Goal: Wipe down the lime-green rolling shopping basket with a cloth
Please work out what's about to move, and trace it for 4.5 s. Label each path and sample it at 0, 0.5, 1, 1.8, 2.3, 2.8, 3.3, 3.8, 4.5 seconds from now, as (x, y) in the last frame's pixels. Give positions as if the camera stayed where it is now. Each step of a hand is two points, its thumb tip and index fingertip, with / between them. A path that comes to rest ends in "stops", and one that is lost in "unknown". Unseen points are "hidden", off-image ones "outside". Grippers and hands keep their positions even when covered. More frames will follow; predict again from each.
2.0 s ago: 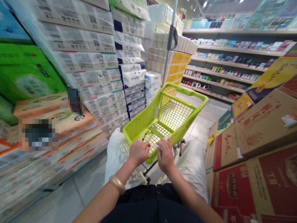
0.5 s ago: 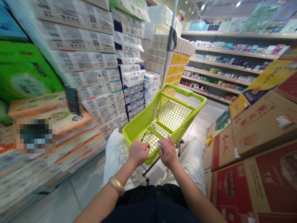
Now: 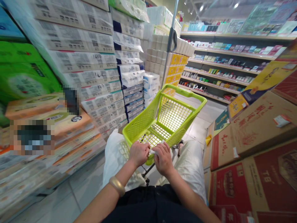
small white cloth: (157, 149) (158, 146) (166, 138) (155, 146) (164, 139) (169, 134) (168, 136) (163, 136) (150, 138)
left hand: (148, 148)/(149, 150) (149, 147)/(150, 150) (148, 146)/(149, 149) (148, 147)/(149, 150) (147, 147)/(149, 150) (147, 147)/(148, 150) (147, 147)/(148, 151) (141, 144)/(143, 147) (143, 134)/(146, 132)
right hand: (156, 154)/(151, 151) (157, 151)/(154, 147) (164, 141)/(161, 138) (155, 151)/(152, 147) (162, 144)/(159, 141) (167, 137)/(164, 135) (166, 139)/(163, 137) (162, 141)/(158, 138) (144, 145)/(141, 138)

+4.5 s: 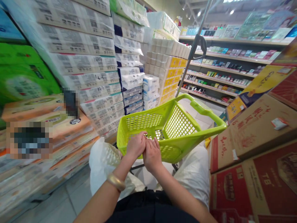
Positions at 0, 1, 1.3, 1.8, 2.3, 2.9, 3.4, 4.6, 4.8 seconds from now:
lime-green rolling shopping basket: (162, 129) (163, 132) (163, 132) (164, 132) (164, 133) (166, 130) (170, 128) (174, 125) (175, 125)
small white cloth: (150, 141) (152, 146) (183, 138) (158, 147) (168, 144) (179, 139) (184, 134) (184, 133) (198, 129)
left hand: (143, 136)/(147, 135) (149, 149)/(148, 153) (149, 149)/(149, 151) (149, 151)/(148, 153) (149, 151)/(149, 153) (151, 146)/(150, 149) (155, 142)/(154, 144) (160, 138)/(158, 140) (161, 138)/(160, 140)
right hand: (144, 148)/(141, 141) (153, 149)/(150, 145) (181, 142)/(178, 137) (159, 151)/(154, 146) (168, 148)/(164, 142) (179, 141)/(175, 137) (183, 137)/(180, 133) (185, 135)/(181, 131) (194, 133)/(191, 128)

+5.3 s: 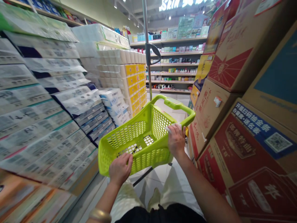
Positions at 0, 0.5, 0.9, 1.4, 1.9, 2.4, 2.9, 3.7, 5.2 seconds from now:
small white cloth: (171, 128) (169, 133) (151, 142) (143, 147) (157, 139) (169, 132) (161, 137) (165, 133) (159, 140)
right hand: (169, 133)/(165, 128) (167, 141)/(163, 134) (152, 149)/(147, 143) (142, 155)/(137, 149) (156, 146)/(151, 140) (167, 140)/(162, 133) (162, 143)/(156, 136) (163, 137)/(160, 135) (160, 141)/(157, 140)

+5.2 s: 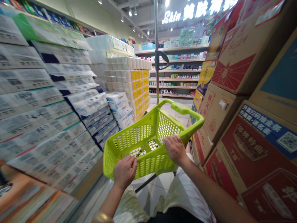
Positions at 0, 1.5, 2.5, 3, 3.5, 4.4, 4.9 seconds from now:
lime-green rolling shopping basket: (151, 139) (158, 125) (156, 129) (151, 133) (149, 133) (149, 135) (148, 135)
small white cloth: (165, 141) (160, 132) (158, 127) (160, 126) (162, 125) (170, 127) (169, 128)
left hand: (136, 159)/(137, 161) (156, 135)/(158, 125) (157, 135)/(154, 141) (149, 138)/(146, 146) (145, 138)/(143, 147) (144, 139)/(141, 148) (142, 140)/(139, 148)
right hand: (167, 142)/(164, 141) (163, 134)/(159, 133) (161, 126)/(160, 129) unknown

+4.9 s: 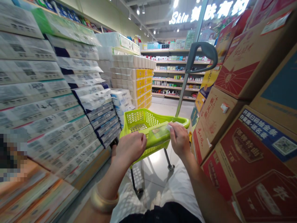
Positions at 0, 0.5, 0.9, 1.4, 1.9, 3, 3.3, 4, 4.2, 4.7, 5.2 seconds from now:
small white cloth: (171, 126) (158, 132) (160, 128) (158, 128) (165, 123) (155, 129) (165, 125) (168, 129) (158, 135) (150, 132) (144, 131)
right hand: (171, 130)/(166, 125) (161, 133)/(156, 129) (160, 130)/(156, 127) (158, 128)/(154, 128) (165, 123)/(162, 123) (156, 130)/(152, 127) (166, 125)/(162, 123) (169, 136)/(165, 127) (159, 143)/(154, 134) (154, 132)/(149, 129) (146, 127)/(148, 133)

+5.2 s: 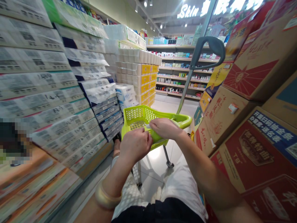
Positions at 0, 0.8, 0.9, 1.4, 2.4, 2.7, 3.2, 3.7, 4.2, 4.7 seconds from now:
small white cloth: (149, 126) (158, 122) (157, 123) (159, 121) (167, 128) (178, 119) (178, 120) (175, 124) (157, 127) (173, 139)
left hand: (151, 135)/(146, 140) (151, 134)/(146, 140) (151, 134)/(146, 140) (151, 134)/(145, 140) (149, 135)/(143, 141) (150, 135)/(144, 141) (147, 133)/(142, 139) (137, 126)/(133, 133) (152, 120)/(156, 119) (155, 129)/(152, 136)
right hand: (152, 123)/(153, 129) (157, 119)/(160, 126) (157, 120)/(159, 127) (160, 119)/(161, 126) (170, 129)/(165, 123) (180, 120)/(175, 118) (180, 120)/(175, 118) (177, 125)/(174, 122) (155, 132)/(155, 131) (178, 140)/(171, 135)

